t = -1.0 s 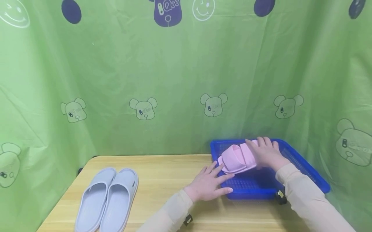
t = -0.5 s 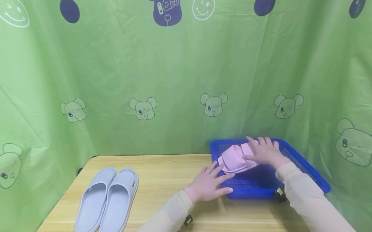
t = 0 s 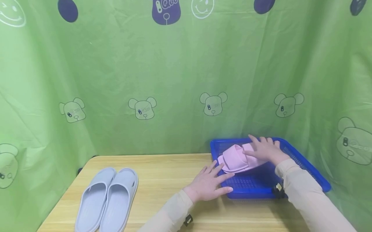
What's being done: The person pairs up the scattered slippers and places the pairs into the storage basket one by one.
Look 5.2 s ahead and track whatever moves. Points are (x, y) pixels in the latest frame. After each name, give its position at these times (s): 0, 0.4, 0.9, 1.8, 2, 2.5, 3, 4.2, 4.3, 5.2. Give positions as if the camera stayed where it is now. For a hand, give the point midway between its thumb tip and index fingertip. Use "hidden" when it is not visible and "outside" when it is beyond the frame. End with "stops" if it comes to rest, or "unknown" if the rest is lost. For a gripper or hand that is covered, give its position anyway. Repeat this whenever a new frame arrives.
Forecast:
right hand: (254, 142) (255, 141) (256, 141) (259, 141) (259, 141) (261, 146) (260, 147) (260, 148) (260, 146) (261, 139)

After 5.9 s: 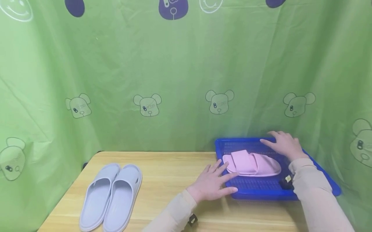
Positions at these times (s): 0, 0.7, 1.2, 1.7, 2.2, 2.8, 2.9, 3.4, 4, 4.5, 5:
left hand: (246, 179) (242, 179) (234, 176) (225, 174) (214, 172) (196, 173) (193, 172) (180, 169) (164, 167) (149, 164) (139, 164)

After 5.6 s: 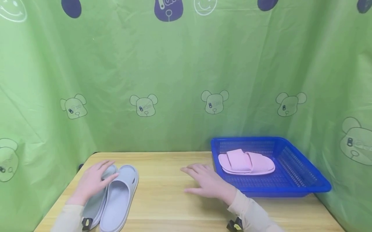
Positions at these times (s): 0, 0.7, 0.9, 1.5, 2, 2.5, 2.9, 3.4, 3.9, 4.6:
light grey slipper: (97, 200) (97, 200) (97, 200) (97, 200) (94, 195) (95, 196) (98, 197) (102, 198) stops
light grey slipper: (119, 198) (119, 198) (119, 198) (119, 198) (119, 198) (119, 196) (123, 197) (127, 197) stops
left hand: (126, 167) (121, 169) (120, 169) (118, 171) (119, 171) (119, 171) (123, 172) unknown
right hand: (192, 178) (181, 180) (178, 181) (169, 181) (165, 180) (158, 178) (151, 175) (144, 172) (140, 174) (139, 173)

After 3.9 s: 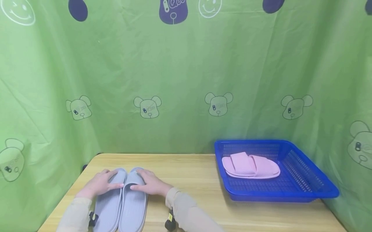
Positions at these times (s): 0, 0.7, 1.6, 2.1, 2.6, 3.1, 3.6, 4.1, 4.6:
light grey slipper: (109, 202) (109, 202) (110, 195) (110, 190) (112, 184) (112, 179) (112, 176) (112, 171) (112, 168)
light grey slipper: (133, 202) (133, 202) (140, 195) (146, 188) (152, 179) (159, 172) (162, 169) (161, 168) (159, 165)
left hand: (131, 176) (131, 177) (126, 168) (121, 165) (117, 162) (114, 160) (112, 160) stops
right hand: (144, 176) (143, 174) (151, 167) (158, 162) (166, 156) (175, 152) (180, 150) (182, 152) (182, 153)

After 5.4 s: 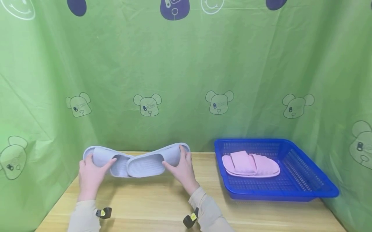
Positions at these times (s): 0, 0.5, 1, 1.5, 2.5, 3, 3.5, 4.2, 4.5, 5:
light grey slipper: (113, 162) (117, 161) (121, 162) (122, 162) (129, 163) (131, 164) (128, 165) (123, 167) stops
light grey slipper: (159, 161) (158, 161) (158, 161) (157, 162) (156, 163) (155, 164) (152, 165) (148, 168) (147, 168) (145, 170)
left hand: (114, 156) (117, 155) (121, 156) (124, 157) (130, 157) (132, 157) (129, 159) (125, 159) stops
right hand: (181, 153) (181, 153) (180, 153) (179, 154) (176, 157) (175, 159) (172, 160) (170, 165) (167, 166) (167, 168)

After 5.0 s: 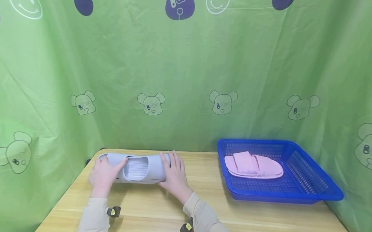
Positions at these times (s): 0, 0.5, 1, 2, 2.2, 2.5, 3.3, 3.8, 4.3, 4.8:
light grey slipper: (124, 166) (126, 167) (131, 167) (133, 168) (133, 167) (135, 165) (142, 161) (148, 160) (154, 159) (162, 156)
light grey slipper: (148, 168) (149, 169) (150, 169) (150, 170) (151, 169) (153, 168) (161, 162) (166, 160) (171, 158) (180, 155)
left hand: (126, 157) (128, 157) (133, 159) (137, 160) (137, 159) (137, 156) (134, 152) (134, 152) (139, 154) (145, 156)
right hand: (169, 167) (171, 168) (171, 169) (171, 170) (171, 170) (173, 168) (180, 162) (186, 160) (191, 158) (201, 155)

